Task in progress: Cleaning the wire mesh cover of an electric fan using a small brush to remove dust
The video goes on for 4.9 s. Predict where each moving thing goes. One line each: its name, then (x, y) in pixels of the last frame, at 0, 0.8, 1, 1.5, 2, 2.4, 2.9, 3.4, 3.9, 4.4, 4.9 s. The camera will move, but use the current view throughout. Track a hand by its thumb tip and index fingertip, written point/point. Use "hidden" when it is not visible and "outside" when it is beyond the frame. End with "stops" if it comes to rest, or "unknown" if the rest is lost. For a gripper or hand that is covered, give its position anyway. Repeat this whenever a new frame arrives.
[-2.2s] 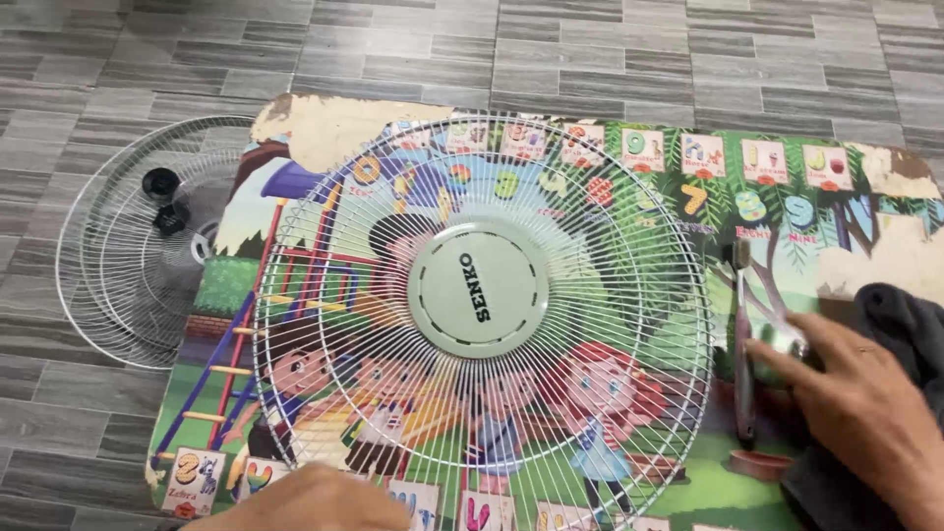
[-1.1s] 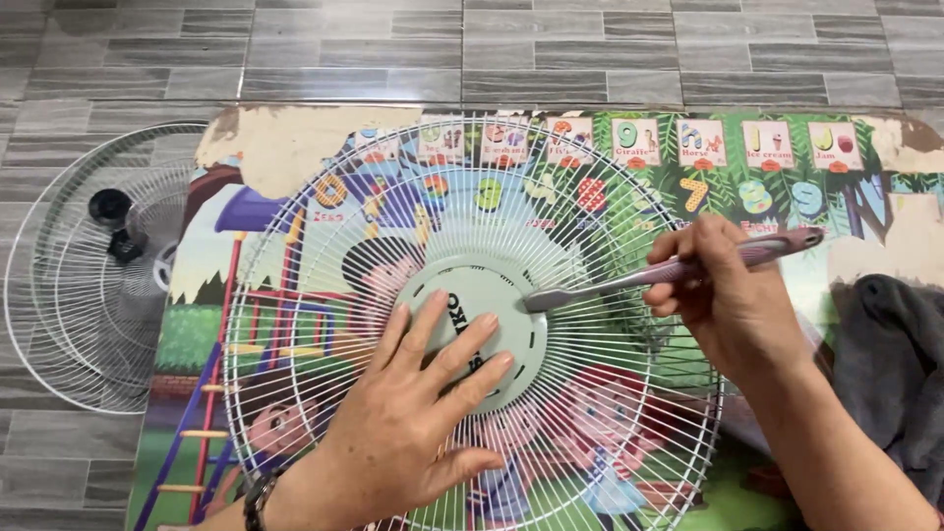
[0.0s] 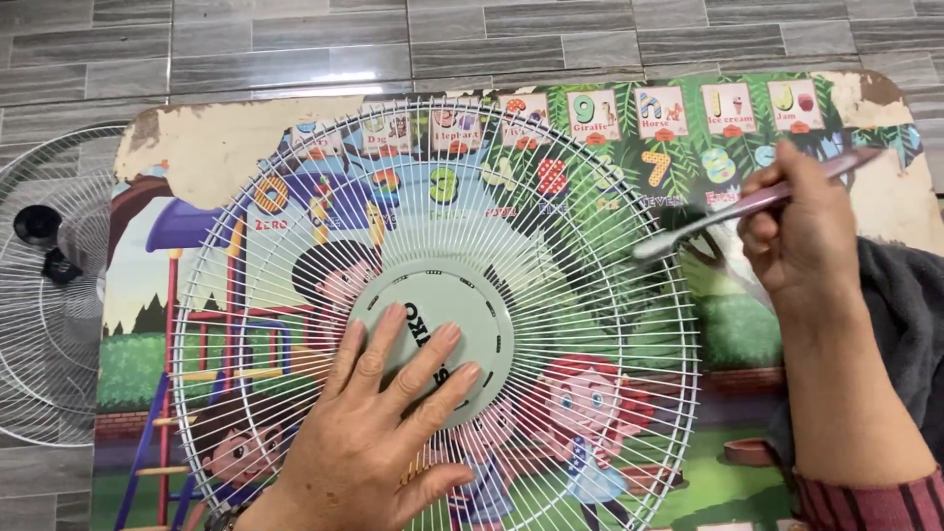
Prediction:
pink and grey toothbrush: (760, 201) (682, 250) (747, 227) (714, 239) (718, 229) (757, 198) (727, 201) (703, 209) (683, 218) (639, 236) (609, 248)
right hand: (790, 145)/(777, 173) (699, 188)/(681, 224) (786, 160)/(771, 198) (743, 172)/(740, 222) (764, 167)/(746, 209) (795, 142)/(775, 175) (765, 148)/(745, 186) (746, 161)/(723, 192) (792, 151)/(717, 213) (731, 174)/(665, 229) (695, 191)/(634, 246)

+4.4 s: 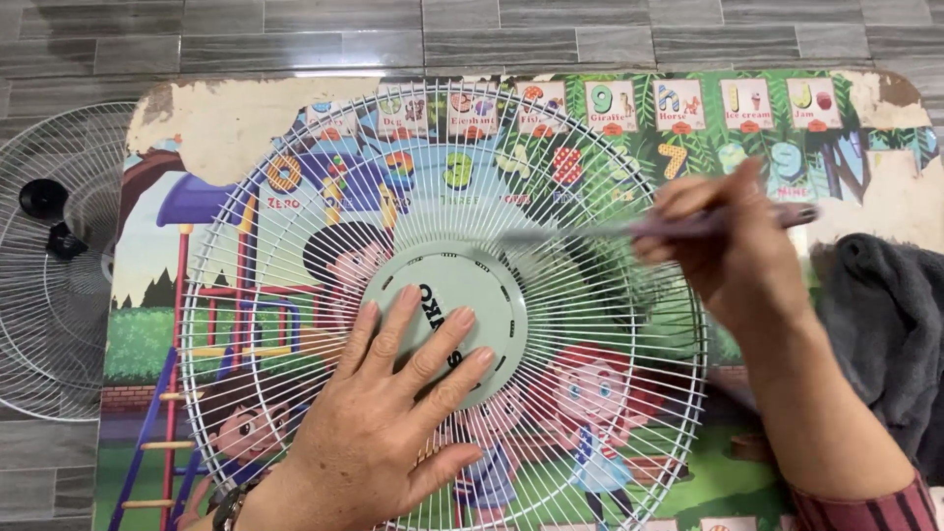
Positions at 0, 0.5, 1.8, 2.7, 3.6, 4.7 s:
pink and grey toothbrush: (659, 227) (629, 238) (690, 200) (702, 171) (728, 208) (664, 297)
wire fan cover with green SENKO hub: (444, 324) (446, 325) (458, 339) (450, 343) (463, 350) (473, 333)
left hand: (485, 453)/(488, 357) (487, 452)/(490, 356) (489, 461)/(500, 368) (477, 466)/(490, 372) (484, 472)/(503, 375) (499, 456)/(507, 364)
right hand: (756, 166)/(683, 221) (719, 182)/(651, 238) (774, 159)/(718, 205) (754, 150)/(735, 167) (772, 182)/(756, 202) (724, 220)/(700, 282)

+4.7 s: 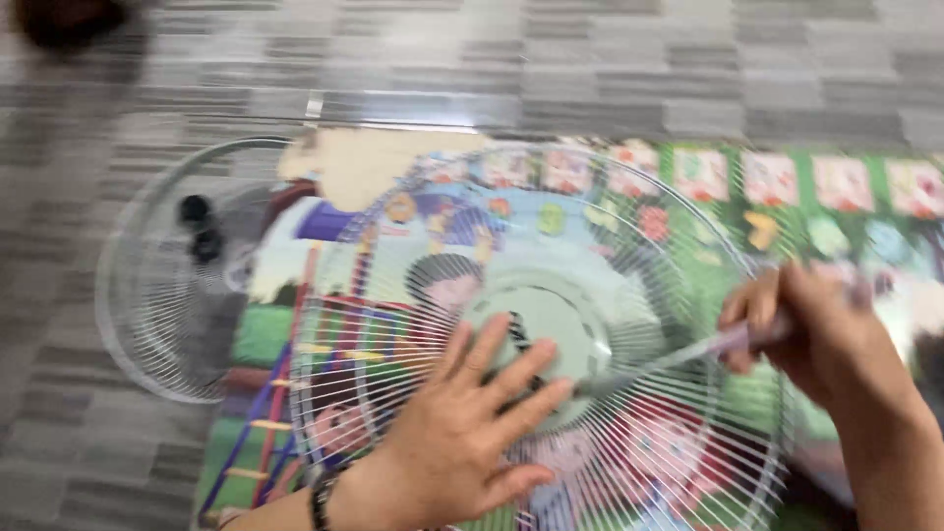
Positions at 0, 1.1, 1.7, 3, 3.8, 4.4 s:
pink and grey toothbrush: (730, 341) (791, 382) (742, 317) (703, 333) (730, 375) (697, 358)
wire fan cover with green SENKO hub: (535, 351) (537, 330) (521, 322) stops
left hand: (552, 473)/(566, 384) (552, 447)/(569, 363) (549, 445)/(557, 356) (550, 449)/(558, 358) (548, 445)/(556, 355) (462, 371)/(498, 340)
right hand: (799, 267)/(771, 328) (793, 296)/(798, 356) (776, 255)/(763, 310) (742, 281)/(727, 329) (727, 298)/(736, 359) (721, 307)/(723, 362)

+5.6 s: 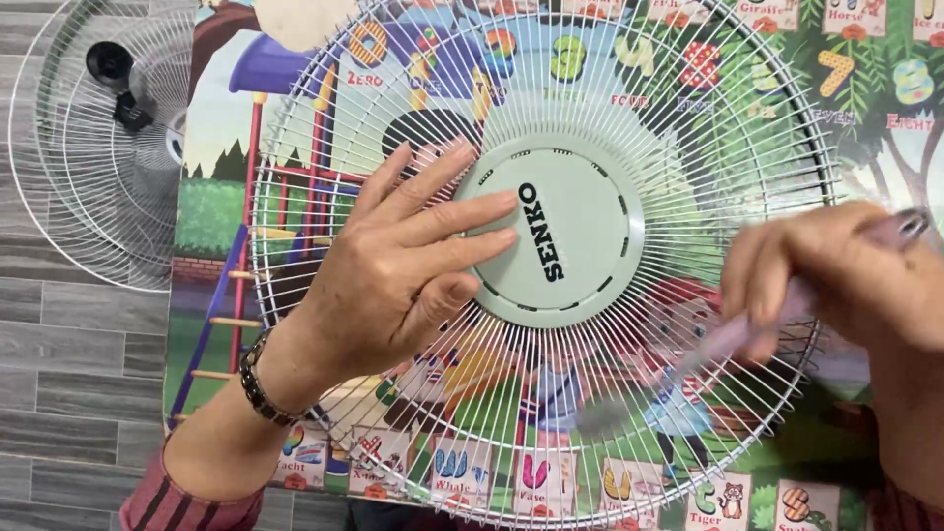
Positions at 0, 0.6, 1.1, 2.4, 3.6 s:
pink and grey toothbrush: (752, 324) (744, 282) (838, 123) (803, 38) (701, 46)
wire fan cover with green SENKO hub: (547, 229) (548, 229) (551, 202) (544, 215) (538, 243)
left hand: (475, 278)/(510, 252) (467, 278)/(510, 252) (455, 309)/(424, 336) (489, 337)/(442, 347) (499, 362)/(450, 365)
right hand: (794, 235)/(774, 318) (817, 209)/(769, 287) outside/(929, 93) outside/(867, 39) outside/(780, 40)

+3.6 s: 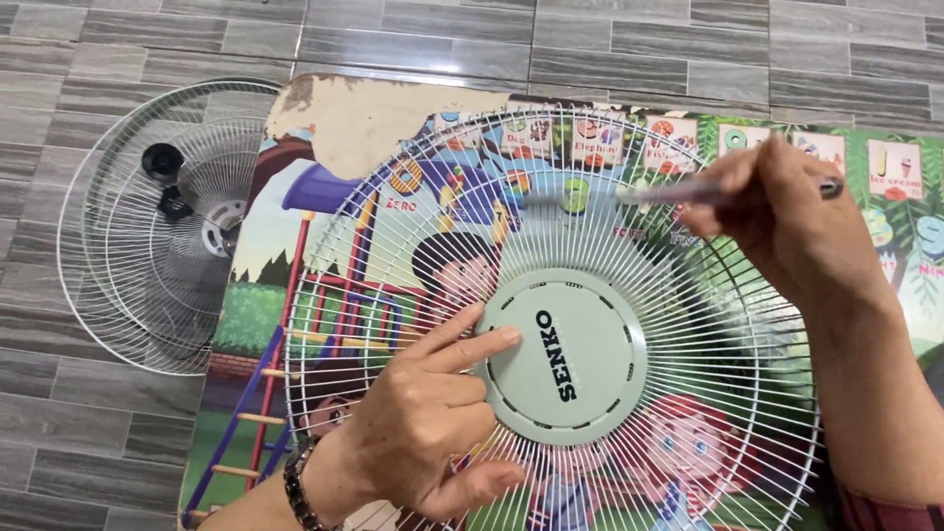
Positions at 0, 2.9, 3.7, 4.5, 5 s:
pink and grey toothbrush: (681, 193) (804, 123) (886, 307) (751, 219) (723, 225)
wire fan cover with green SENKO hub: (561, 355) (594, 338) (578, 339) (586, 343) (586, 345)
left hand: (525, 460)/(474, 457) (549, 529)/outside (358, 319)/(353, 244) (387, 322)/(390, 250) (387, 324)/(386, 250)
right hand: (781, 142)/(742, 197) (790, 132)/(786, 128) (847, 310)/(849, 269) (881, 150)/(808, 208) (848, 170)/(783, 215)

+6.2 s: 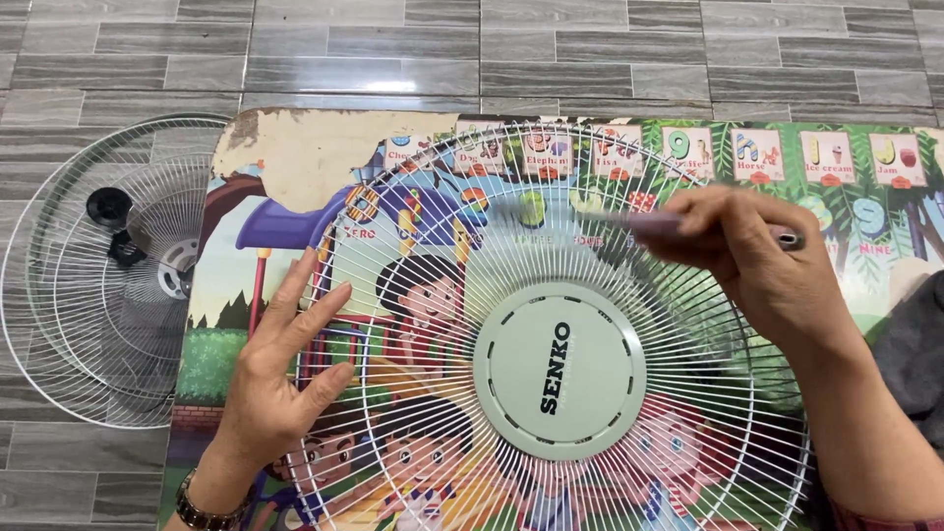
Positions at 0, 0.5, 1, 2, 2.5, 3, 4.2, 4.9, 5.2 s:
pink and grey toothbrush: (649, 223) (633, 245) (665, 257) (414, 265) (394, 236) (368, 249) (395, 289) (327, 268) (318, 248)
left hand: (358, 368)/(351, 294) (356, 366)/(352, 292) (358, 370)/(354, 293) (457, 249)/(413, 279) (457, 229)/(409, 242) (430, 233)/(381, 260) (460, 280)/(398, 302) (387, 245)/(338, 274) (374, 230)/(327, 257)
right hand: (734, 206)/(693, 241) (720, 225)/(686, 259) (763, 251)/(712, 278) (612, 425)/(588, 375) (614, 421)/(588, 376) (616, 420)/(590, 376) (623, 419)/(594, 377) (627, 415)/(599, 373) (631, 412)/(603, 374)

